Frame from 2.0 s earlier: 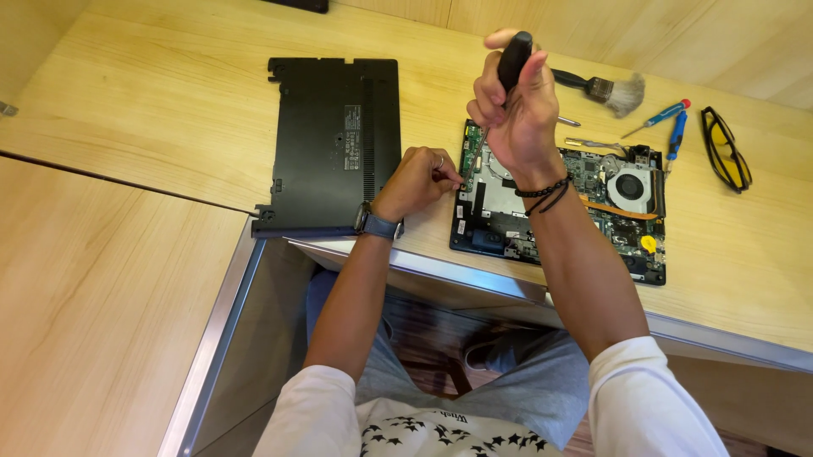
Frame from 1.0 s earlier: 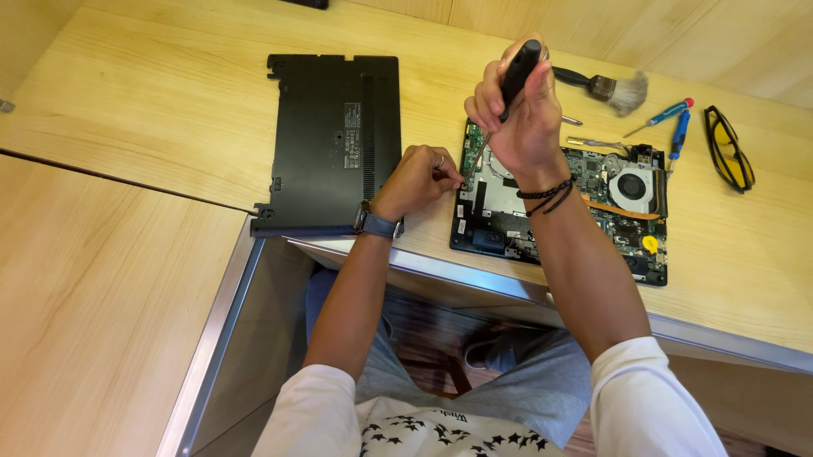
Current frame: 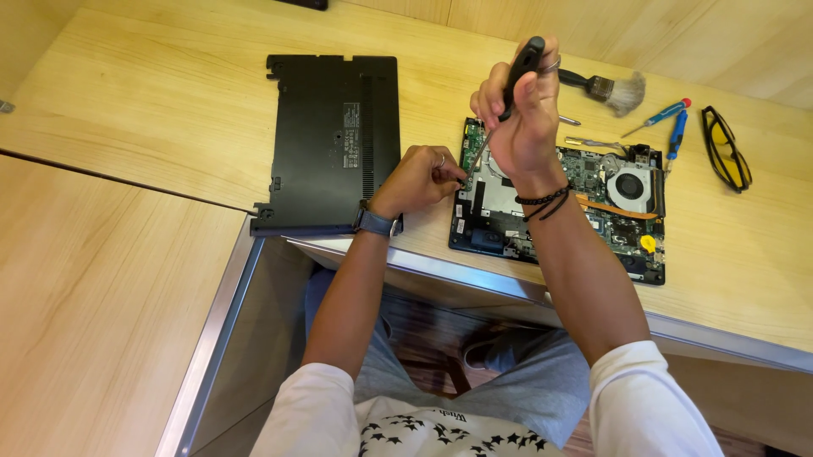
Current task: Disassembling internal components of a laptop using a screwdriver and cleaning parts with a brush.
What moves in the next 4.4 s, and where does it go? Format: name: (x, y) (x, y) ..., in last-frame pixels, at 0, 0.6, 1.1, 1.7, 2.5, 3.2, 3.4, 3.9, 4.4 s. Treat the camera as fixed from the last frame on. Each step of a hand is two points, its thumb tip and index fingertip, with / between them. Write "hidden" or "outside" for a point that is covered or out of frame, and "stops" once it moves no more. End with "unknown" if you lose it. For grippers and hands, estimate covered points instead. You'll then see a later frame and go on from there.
right hand: (528, 76)/(525, 60) (482, 82)/(518, 45) (521, 80)/(517, 60) (502, 63)/(511, 8) (495, 88)/(525, 45) (523, 94)/(550, 64) (548, 77)/(551, 55) (509, 96)/(560, 65) (549, 89)/(568, 70)

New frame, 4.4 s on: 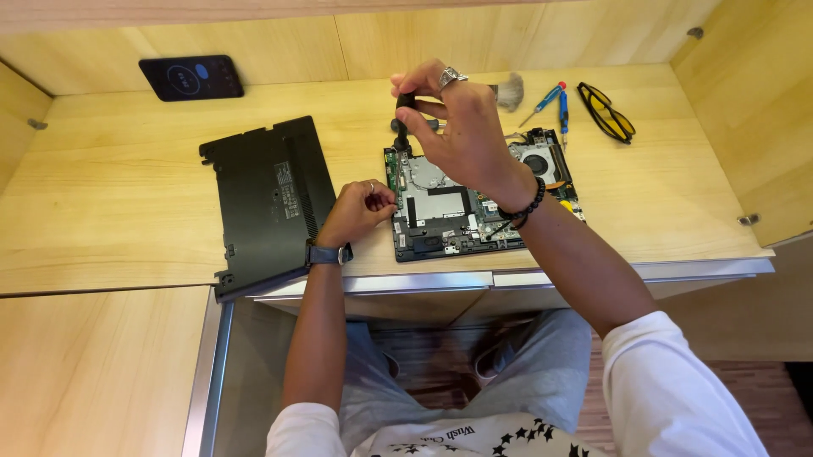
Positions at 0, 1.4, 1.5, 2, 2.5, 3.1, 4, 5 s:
long black-handled screwdriver: (403, 140) (521, 152) (584, 159) (650, 202) (640, 171) stops
black-handled dusting brush: (495, 93) (495, 93) (495, 93) (495, 93) (495, 93) (495, 93) (495, 93) (481, 71)
left hand: (394, 207)/(395, 206) (395, 207)/(397, 213) (389, 200)/(391, 206) (388, 193)/(379, 185) (404, 212)/(385, 184) (394, 210)/(384, 189) (399, 193)/(384, 158) (400, 206)/(404, 171)
right hand: (403, 110)/(407, 93) (569, 151)/(615, 135) (652, 170)/(689, 170) (641, 237)/(647, 247) (576, 219)/(585, 217) (574, 232)/(579, 217) (616, 165)/(618, 156) (488, 95)/(479, 79)

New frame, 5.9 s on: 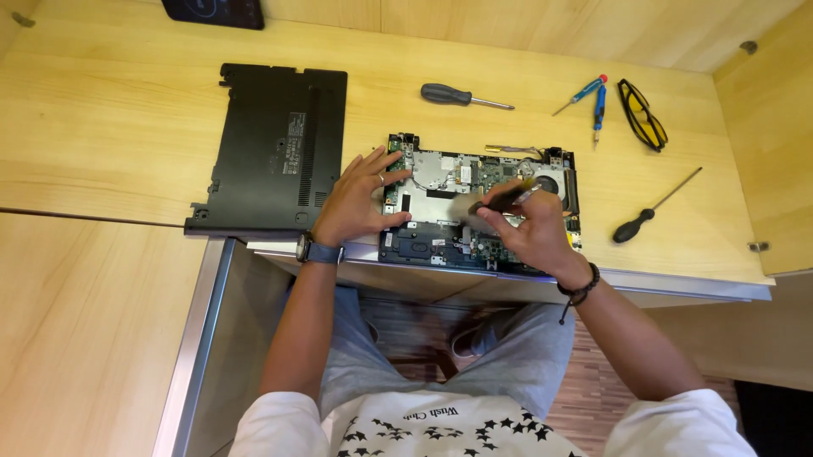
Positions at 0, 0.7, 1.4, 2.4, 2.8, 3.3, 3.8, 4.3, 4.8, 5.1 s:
black-handled dusting brush: (495, 202) (500, 179) (558, 217) (622, 249) (460, 277) (644, 265) (512, 290) (530, 289) (564, 276) (541, 245)
left hand: (408, 219)/(414, 174) (405, 209)/(413, 172) (402, 204)/(411, 172) stops
right hand: (480, 211)/(484, 200) (480, 186)/(486, 179) (539, 213)/(548, 210) (612, 241)/(620, 246) (444, 272)/(446, 274) (635, 257)/(641, 260) (498, 285)/(506, 290) (515, 280)/(522, 289) (550, 264)/(557, 267) (529, 239)/(533, 245)

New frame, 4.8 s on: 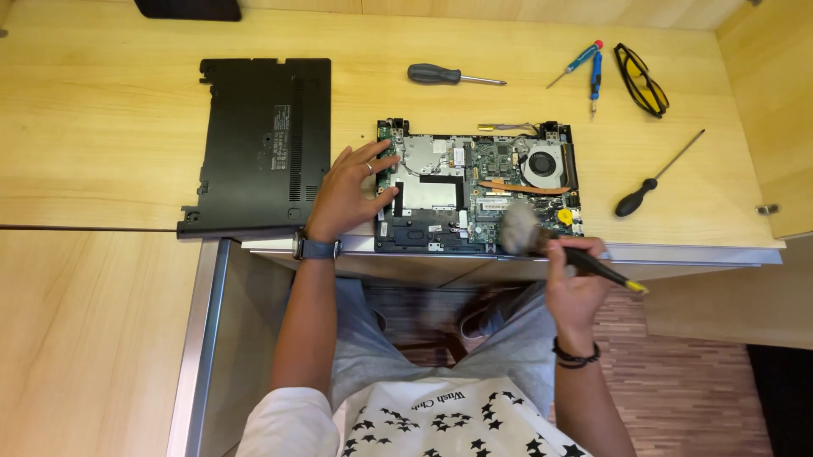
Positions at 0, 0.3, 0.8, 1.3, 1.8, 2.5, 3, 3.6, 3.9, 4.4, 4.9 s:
black-handled dusting brush: (567, 254) (541, 224) (454, 166) (427, 165) (401, 154) (396, 149) (450, 117) (479, 142) (448, 139) (509, 156) (473, 183)
left hand: (395, 191)/(403, 159) (395, 191)/(403, 158) (395, 192)/(403, 155) (381, 202)/(386, 128) (385, 200)/(360, 107) (383, 203)/(365, 109) (383, 207)/(384, 121) (384, 207)/(387, 124) (384, 207)/(388, 126) (385, 207)/(389, 127) (384, 207)/(395, 132)
right hand: (551, 242)/(558, 246) (527, 219)/(532, 224) (443, 171)/(445, 162) (415, 172)/(417, 167) (399, 159)/(396, 156) (393, 152)/(392, 146) (443, 118)/(443, 114) (470, 145)/(469, 139) (440, 144)/(448, 139) (500, 164)/(500, 159) (458, 192)/(462, 189)

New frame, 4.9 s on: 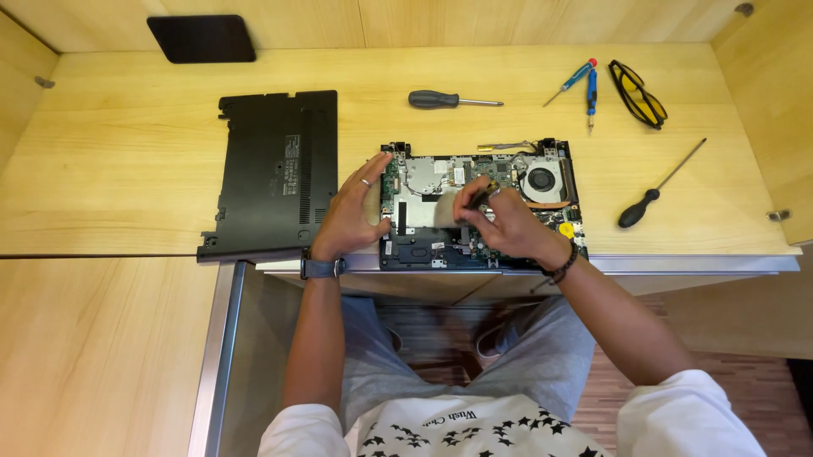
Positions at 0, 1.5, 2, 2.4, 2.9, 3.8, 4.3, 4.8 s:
black-handled dusting brush: (470, 202) (494, 179) (490, 148) (485, 207) (427, 160) (487, 142) (514, 153) (515, 168)
right hand: (457, 211)/(459, 208) (492, 185)/(502, 182) (486, 148)/(500, 142) (485, 213)/(495, 204) (424, 158)/(428, 151) (494, 139)/(499, 132) (525, 149)/(539, 132) (527, 165)/(524, 160)

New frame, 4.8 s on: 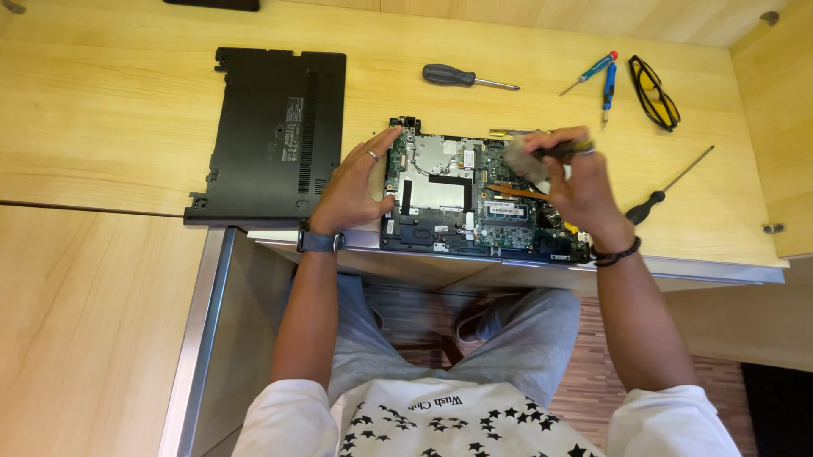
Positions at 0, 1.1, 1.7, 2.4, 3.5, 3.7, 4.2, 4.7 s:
long black-handled screwdriver: (667, 189) (667, 189) (667, 189) (667, 189) (697, 168) (567, 121) (436, 82) (413, 78)
black-handled dusting brush: (546, 154) (512, 142) (667, 149) (643, 158) stops
left hand: (390, 204)/(402, 129) (394, 197)/(402, 133) (401, 191)/(396, 151) (398, 188)/(397, 157) (397, 176)/(394, 143) stops
right hand: (544, 154)/(543, 148) (504, 147)/(515, 129) (674, 132)/(733, 120) (706, 216)/(668, 200) (696, 169)/(712, 165) (576, 122)/(585, 102) (434, 85)/(430, 69) (411, 84)/(401, 70)

